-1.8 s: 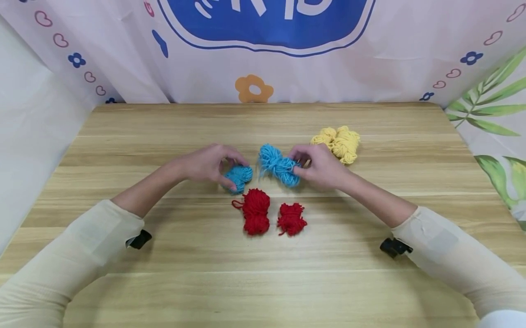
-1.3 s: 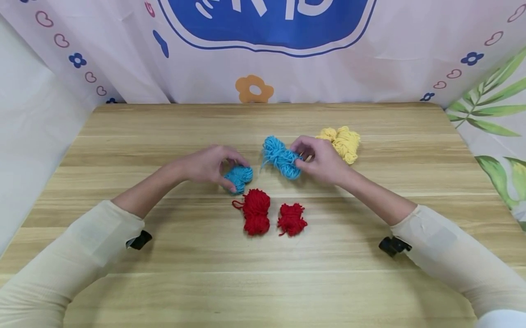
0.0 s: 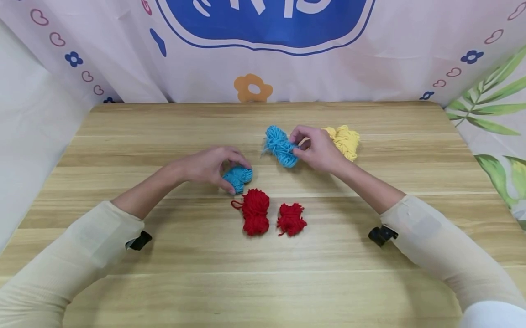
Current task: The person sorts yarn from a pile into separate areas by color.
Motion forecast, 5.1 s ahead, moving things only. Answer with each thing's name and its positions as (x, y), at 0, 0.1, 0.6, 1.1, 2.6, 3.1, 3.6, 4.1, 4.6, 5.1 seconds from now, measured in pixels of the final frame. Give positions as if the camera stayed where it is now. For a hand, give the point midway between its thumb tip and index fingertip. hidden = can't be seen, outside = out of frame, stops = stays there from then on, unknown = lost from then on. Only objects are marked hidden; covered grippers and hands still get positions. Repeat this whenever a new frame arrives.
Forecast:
small blue yarn bundle: (238, 179) (238, 179) (238, 179) (239, 178) (240, 175) (240, 173) (243, 167) (248, 159) (251, 154) (253, 150)
left hand: (236, 182) (236, 182) (237, 181) (237, 181) (239, 178) (239, 175) (242, 168) (246, 159) (248, 154) (249, 150)

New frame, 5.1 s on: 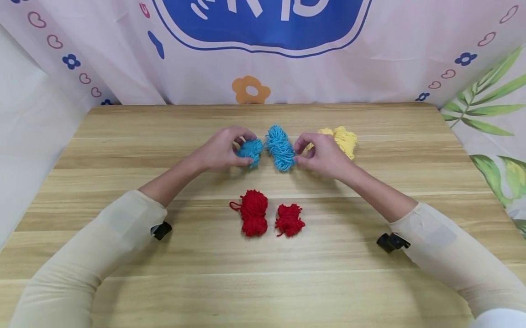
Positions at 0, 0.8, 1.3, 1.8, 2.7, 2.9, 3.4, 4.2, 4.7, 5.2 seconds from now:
left hand: (247, 151) (250, 148) (254, 148) (256, 149) (257, 150) (256, 151) (252, 153) (251, 162) (252, 170) (255, 183)
right hand: (288, 157) (291, 166) (290, 169) (288, 176) (288, 184) (289, 186) (288, 188) stops

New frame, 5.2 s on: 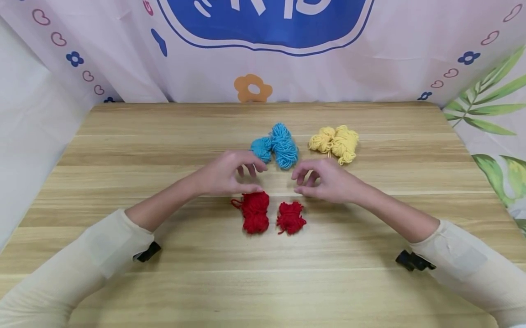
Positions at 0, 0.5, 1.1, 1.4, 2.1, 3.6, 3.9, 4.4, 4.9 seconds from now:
large red yarn bundle: (256, 212) (256, 212) (256, 212) (255, 210) (252, 206) (240, 182) (235, 178) (226, 170) (220, 166)
left hand: (257, 181) (259, 194) (256, 207) (254, 204) (248, 199) (234, 173) (228, 168) (218, 160) (211, 156)
right hand: (288, 188) (286, 191) (286, 195) (286, 197) (287, 199) (283, 205) (283, 207) stops

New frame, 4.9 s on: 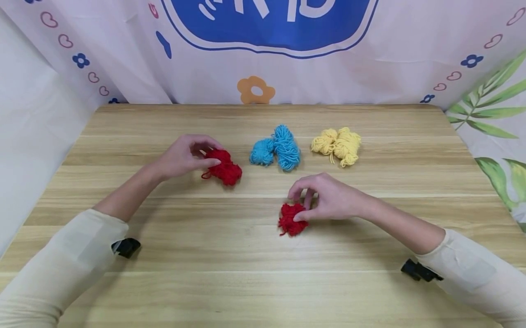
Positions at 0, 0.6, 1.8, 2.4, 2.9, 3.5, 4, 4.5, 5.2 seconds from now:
large red yarn bundle: (223, 167) (218, 161) (201, 150) (197, 148) (195, 147) (193, 148) stops
small red yarn bundle: (292, 220) (292, 220) (292, 220) (293, 219) (293, 219) (291, 212) (287, 208) (284, 203) (277, 190)
left hand: (214, 157) (207, 151) (191, 140) (185, 138) (183, 138) (181, 139) (179, 139) stops
right hand: (287, 210) (286, 213) (286, 215) (287, 217) (288, 217) (286, 209) (283, 203) (280, 198) (274, 187)

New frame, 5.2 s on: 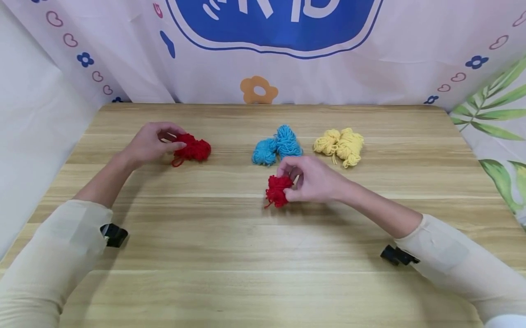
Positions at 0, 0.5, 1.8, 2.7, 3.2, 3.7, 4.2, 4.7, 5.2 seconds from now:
small red yarn bundle: (279, 190) (275, 182) (263, 165) (254, 157) (250, 158) (244, 156) (239, 154) (233, 154) (230, 153)
right hand: (276, 187) (273, 179) (261, 163) (250, 155) (246, 154) (240, 153) (234, 152) (229, 151) (225, 149)

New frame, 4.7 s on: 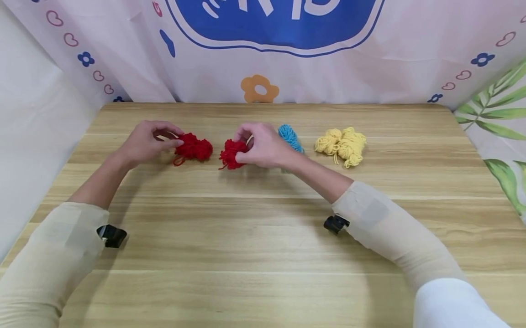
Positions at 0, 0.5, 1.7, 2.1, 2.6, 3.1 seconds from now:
small red yarn bundle: (233, 154) (230, 153) (226, 151) (224, 150) (223, 149) (220, 150)
right hand: (229, 151) (225, 149) (220, 148) (218, 148) stops

